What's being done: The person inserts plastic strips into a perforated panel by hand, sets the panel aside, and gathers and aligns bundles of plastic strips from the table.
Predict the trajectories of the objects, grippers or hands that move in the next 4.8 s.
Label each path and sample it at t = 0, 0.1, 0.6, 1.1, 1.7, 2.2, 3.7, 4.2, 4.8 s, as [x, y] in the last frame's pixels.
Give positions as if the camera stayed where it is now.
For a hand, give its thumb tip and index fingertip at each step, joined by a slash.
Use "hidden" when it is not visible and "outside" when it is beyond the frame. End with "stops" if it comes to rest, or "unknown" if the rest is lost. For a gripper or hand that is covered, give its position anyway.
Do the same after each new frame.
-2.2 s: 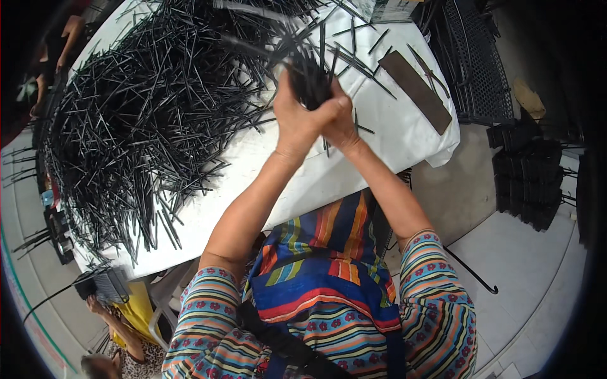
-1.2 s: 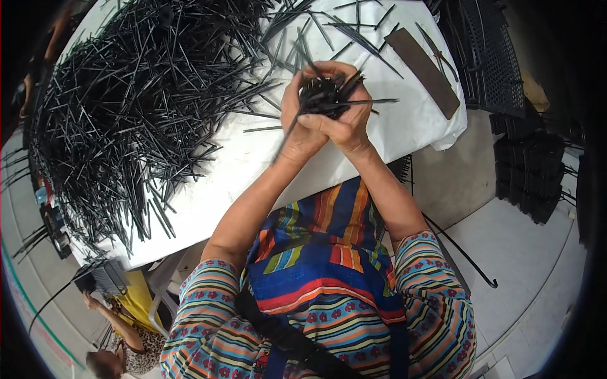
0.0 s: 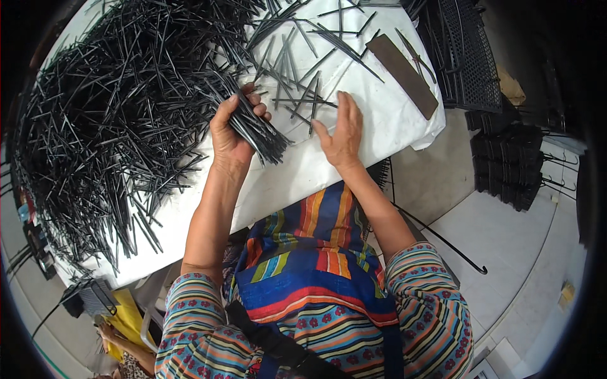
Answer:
bundle of black plastic strips: [249, 123] [249, 127] [240, 141] [244, 144] [236, 122] [301, 81] [323, 46] stops
thick bundle of black plastic strips: hidden hidden hidden hidden hidden hidden [183, 134] [216, 131] [235, 126]
left hand: [231, 97]/[250, 88] [227, 101]/[250, 89] [212, 118]/[251, 94] [218, 127]/[250, 108] [240, 102]/[240, 91] [325, 85]/[308, 64] [193, 188]/[173, 161] [240, 182]/[224, 155] [218, 162]/[225, 135]
right hand: [312, 120]/[336, 92] [294, 118]/[319, 86] [326, 52]/[345, 34] [325, 23]/[344, 11] [267, 82]/[258, 49] [285, 97]/[295, 81] [200, 107]/[208, 79] [247, 114]/[226, 102] [257, 145]/[252, 104]

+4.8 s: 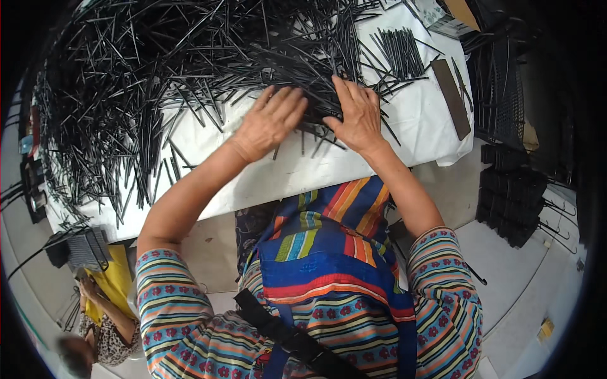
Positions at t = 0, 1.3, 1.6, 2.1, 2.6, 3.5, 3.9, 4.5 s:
thick bundle of black plastic strips: [313, 95] [310, 96] [309, 107] [308, 114] [314, 114] [316, 98] [321, 108] [253, 128]
left hand: [284, 124]/[302, 100] [264, 119]/[288, 80] [275, 123]/[291, 107] [275, 120]/[303, 66] [289, 148]/[315, 86] [288, 114]/[319, 68] [281, 117]/[308, 76] [230, 130]/[254, 105]
right hand: [327, 119]/[336, 80] [330, 41]/[345, 34] [324, 62]/[314, 51] [302, 118]/[312, 61] [319, 137]/[320, 73] [329, 124]/[331, 75] [347, 130]/[349, 95] [373, 122]/[374, 106]

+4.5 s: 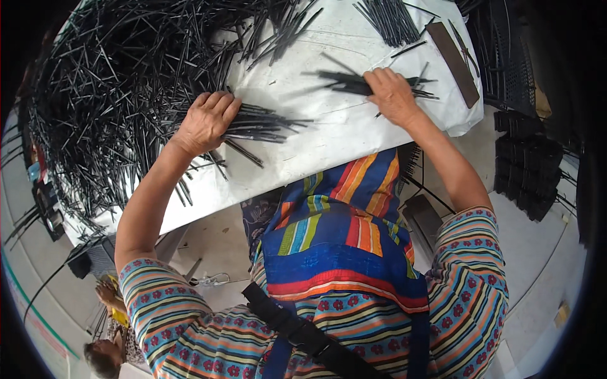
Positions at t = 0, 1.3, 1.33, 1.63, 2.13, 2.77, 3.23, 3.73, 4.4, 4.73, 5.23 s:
thick bundle of black plastic strips: [242, 121] [293, 96] [290, 97] [269, 98] [255, 99] [261, 79] [247, 46] [310, 56] [315, 85] [318, 94] [311, 78]
left hand: [220, 126]/[239, 98] [271, 112]/[290, 65] [272, 112]/[289, 64] [249, 121]/[233, 64] [255, 118]/[257, 120] [279, 77]/[269, 76] [296, 65]/[260, 45] [332, 116]/[291, 52] [329, 106]/[310, 74] [326, 104]/[312, 84] [325, 97]/[311, 70]
right hand: [370, 97]/[368, 80] [405, 104]/[402, 98] [412, 101]/[408, 94] [304, 96]/[309, 48] [273, 114]/[281, 77] [276, 90]/[279, 73] [260, 75]/[268, 20] [297, 96]/[308, 47] [294, 119]/[325, 46] [300, 115]/[314, 53] [285, 94]/[293, 49]

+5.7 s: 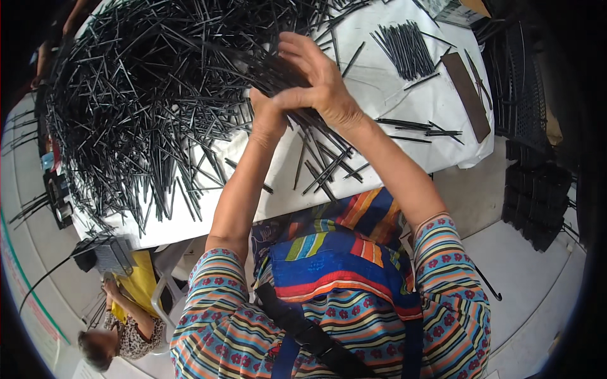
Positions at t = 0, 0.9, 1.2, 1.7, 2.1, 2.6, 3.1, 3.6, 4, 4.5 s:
thick bundle of black plastic strips: [277, 83] [284, 115] [276, 127] [256, 144] [254, 130] [245, 112] [262, 106] [319, 84] [376, 53] [401, 47]
left hand: [292, 84]/[286, 69] [272, 97]/[310, 91] [264, 108]/[310, 103] [229, 123]/[272, 104] [222, 109]/[255, 90] [210, 99]/[238, 80] [272, 103]/[268, 85] [345, 96]/[317, 68] [374, 36]/[369, 46] [399, 38]/[385, 53]
right hand: [273, 102]/[284, 41] [264, 50]/[264, 74] [264, 27]/[260, 50] [217, 55]/[253, 54] [313, 184]/[302, 143] [355, 167]/[346, 141] [293, 146]/[299, 97] [305, 105]/[319, 83] [362, 81]/[378, 65] [383, 85]/[383, 66]

